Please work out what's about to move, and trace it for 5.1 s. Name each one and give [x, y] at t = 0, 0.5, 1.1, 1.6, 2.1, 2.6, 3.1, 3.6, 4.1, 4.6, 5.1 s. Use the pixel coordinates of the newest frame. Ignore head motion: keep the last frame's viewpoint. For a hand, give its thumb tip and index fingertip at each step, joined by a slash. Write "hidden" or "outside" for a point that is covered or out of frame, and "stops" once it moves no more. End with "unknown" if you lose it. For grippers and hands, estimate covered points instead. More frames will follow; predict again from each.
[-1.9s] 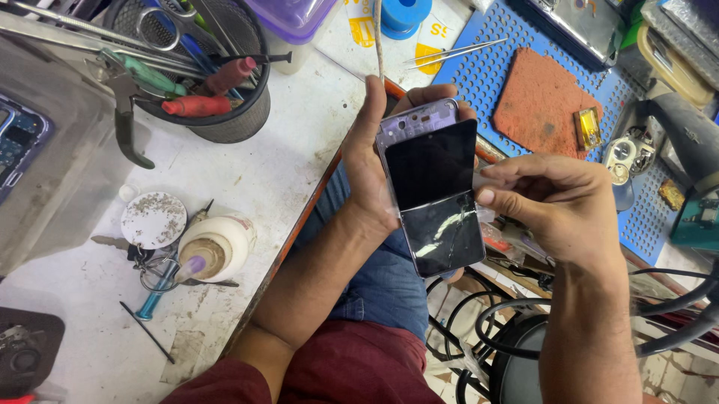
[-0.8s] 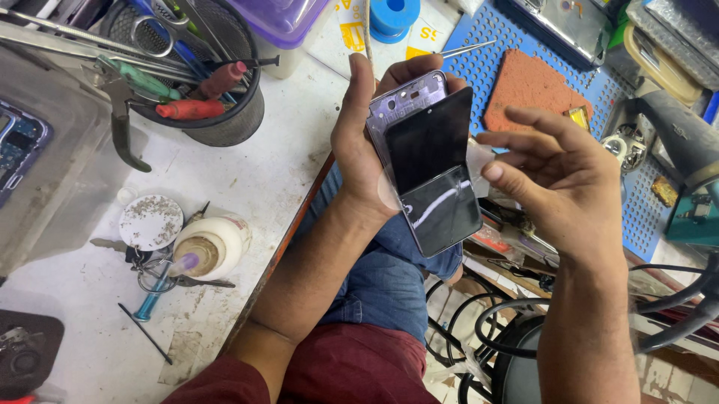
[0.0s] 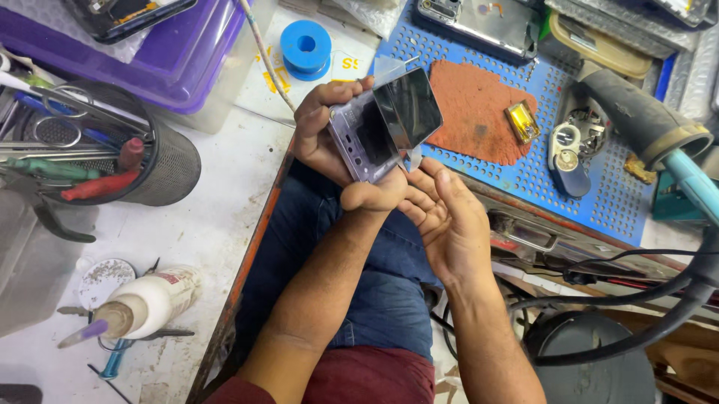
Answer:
purple foldable phone with loose screen: [384, 123] [403, 147] [412, 157] [413, 170] [400, 239] [408, 237] [398, 241] [398, 244] [402, 244] [405, 249] [400, 245]
thin translucent plastic pry sheet: [411, 157] [442, 169] [441, 179] [446, 187] [433, 249] [442, 248] [432, 251] [428, 254] [430, 252] [434, 256] [431, 251]
left hand: [355, 213]/[320, 107] [440, 234]/[360, 153] [457, 244]/[381, 196] [374, 301]/[331, 186] [316, 151]/[387, 129] [343, 155]/[415, 167] [343, 164]/[383, 145] [343, 174]/[382, 156] [350, 177]/[390, 167] [353, 179]/[391, 169] [345, 174]/[386, 155]
right hand: [447, 173]/[423, 161] [460, 176]/[426, 160] [449, 212]/[430, 183] [444, 218]/[435, 184] [432, 287]/[425, 238] [438, 286]/[434, 240] [435, 285]/[421, 243] [432, 256]/[432, 243] [439, 249]/[438, 239] [440, 247]/[440, 240] [437, 239]/[434, 227]

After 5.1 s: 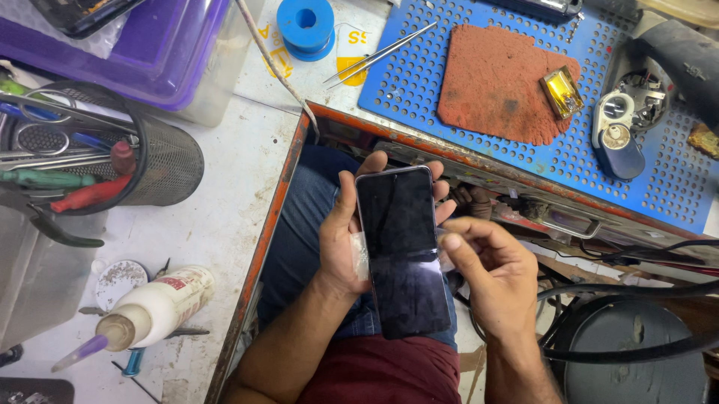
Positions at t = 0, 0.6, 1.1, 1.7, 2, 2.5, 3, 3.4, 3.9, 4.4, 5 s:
purple foldable phone with loose screen: [403, 252] [393, 230] [344, 214] [371, 237] [370, 237] [361, 234] [369, 232] [369, 229] [369, 225] [374, 233] [376, 234]
thin translucent plastic pry sheet: [444, 251] [435, 223] [315, 246] [413, 227] [412, 225] [404, 223] [407, 222] [409, 220] [411, 217] [420, 221] [425, 226]
white squeeze bottle with purple nozzle: [160, 305] [160, 305] [415, 263] [553, 185] [550, 182] [566, 179] [163, 350] [186, 266] [190, 256] stops
left hand: [341, 172]/[386, 149] [303, 159]/[342, 126] [274, 168]/[309, 125] [270, 169]/[317, 124] [274, 169]/[319, 123] [267, 168]/[306, 121] [284, 168]/[324, 126] [283, 168]/[322, 129] [287, 164]/[324, 125] [295, 171]/[333, 133] [301, 171]/[341, 140]
right hand: [451, 239]/[448, 224] outside/[161, 300] [388, 314]/[395, 268] [539, 253]/[473, 203] [528, 244]/[459, 202] [535, 194]/[531, 168] [137, 396]/[141, 312] [169, 301]/[168, 241] [259, 390]/[224, 355] [428, 220]/[426, 205] [427, 216]/[428, 210]

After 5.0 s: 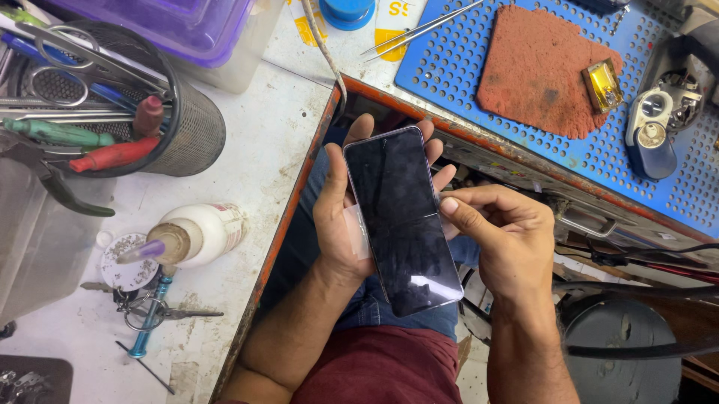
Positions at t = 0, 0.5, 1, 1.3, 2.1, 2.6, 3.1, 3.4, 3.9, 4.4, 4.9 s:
purple foldable phone with loose screen: [401, 221] [406, 223] [406, 221] [407, 224] [407, 223] [408, 220] [407, 221] [408, 220] [411, 221] [405, 221] [383, 179]
thin translucent plastic pry sheet: [446, 217] [451, 217] [447, 214] [448, 215] [447, 210] [447, 206] [444, 202] [445, 199] [449, 197] [441, 197] [434, 187]
left hand: [325, 149]/[371, 119] [328, 152]/[373, 119] [330, 151]/[376, 124] [328, 150]/[373, 122] [326, 152]/[371, 128] [327, 151]/[373, 126] [326, 151]/[373, 126] [328, 151]/[376, 125] [330, 150]/[374, 123] [326, 150]/[371, 123] [276, 145]/[322, 111]
right hand: [450, 207]/[450, 200] [458, 200]/[457, 196] [448, 202]/[452, 195] [452, 201]/[454, 197] [454, 195]/[454, 192] [451, 190]/[453, 190] [449, 191]/[450, 189] [457, 186]/[458, 187] [458, 181]/[457, 184] [447, 178]/[444, 176] [165, 326]/[108, 182]

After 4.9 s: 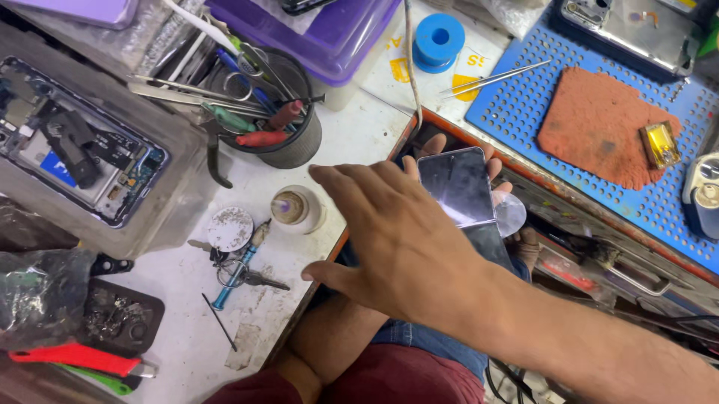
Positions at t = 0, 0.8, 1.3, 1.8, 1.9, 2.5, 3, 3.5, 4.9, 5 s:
purple foldable phone with loose screen: [463, 202] [451, 233] [455, 234] [456, 233] [456, 232] [442, 231] [463, 204] [457, 231] [469, 237] [470, 237]
thin translucent plastic pry sheet: [509, 214] [499, 221] [502, 225] [503, 223] [503, 222] [489, 216] [512, 218] [502, 220] stops
white squeeze bottle with purple nozzle: [298, 209] [638, 165] [630, 165] [636, 164] [635, 163] [593, 142] [315, 196] [312, 201] stops
left hand: [380, 163]/[421, 142] [392, 158]/[432, 133] [397, 157]/[437, 134] [397, 157]/[438, 134] [397, 157]/[437, 133] [389, 161]/[429, 135] [408, 161]/[446, 148] [403, 160]/[443, 144] [411, 168]/[452, 156] [411, 168]/[451, 156]
right hand: [304, 272]/[305, 159] [635, 224]/[578, 177] [665, 191]/[573, 170] [669, 188]/[580, 176] [669, 188]/[579, 173] [563, 169]/[605, 107] [324, 232]/[314, 160] [521, 187]/[519, 184] [505, 220]/[505, 216] [506, 219]/[506, 215]

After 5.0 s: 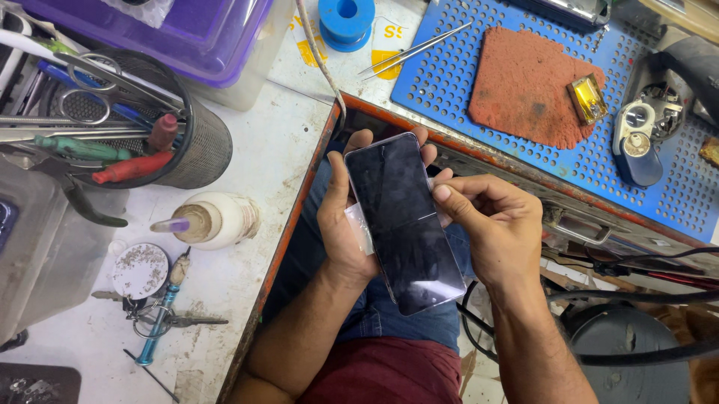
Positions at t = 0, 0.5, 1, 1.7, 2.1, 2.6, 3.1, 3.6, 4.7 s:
purple foldable phone with loose screen: [403, 223] [405, 225] [408, 223] [407, 227] [407, 227] [411, 233] stops
left hand: [326, 156]/[368, 136] [327, 157]/[368, 134] [328, 157]/[368, 135] [331, 157]/[372, 134] [332, 158]/[373, 135] [338, 158]/[383, 132] [339, 158]/[383, 132] [337, 157]/[381, 131] [341, 158]/[386, 138]
right hand: [440, 193]/[441, 188] [444, 190]/[443, 188] [445, 187]/[444, 185] [444, 190]/[447, 185] [454, 183]/[453, 183] [453, 183]/[452, 181] [451, 181]/[450, 176] [454, 185]/[455, 176] [457, 182]/[458, 181]

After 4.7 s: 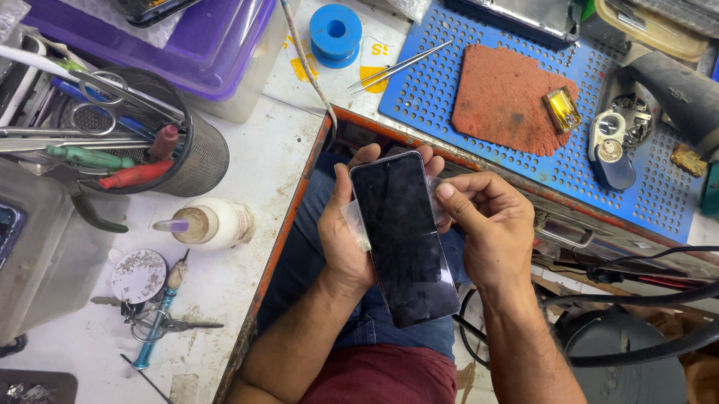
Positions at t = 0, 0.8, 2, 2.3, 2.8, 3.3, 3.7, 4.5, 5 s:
purple foldable phone with loose screen: [404, 239] [409, 240] [415, 241] [416, 241] [413, 237] [418, 223] [416, 201] [430, 199] [438, 191]
thin translucent plastic pry sheet: [436, 202] [438, 202] [446, 199] [445, 202] [444, 207] [444, 191] [444, 167] [452, 171] [461, 167]
left hand: [334, 169]/[376, 149] [338, 167]/[382, 147] [347, 164]/[396, 151] [348, 166]/[399, 151] [345, 162]/[392, 144] [336, 147]/[377, 132] [335, 123]/[373, 106] [344, 117]/[383, 103] [346, 115]/[386, 103]
right hand: [445, 189]/[447, 189] [447, 190]/[446, 185] [452, 190]/[454, 183] [450, 191]/[451, 182] [456, 196]/[453, 189] [492, 210]/[507, 177] [467, 244]/[491, 230] [490, 210]/[515, 198] [506, 183]/[535, 167]

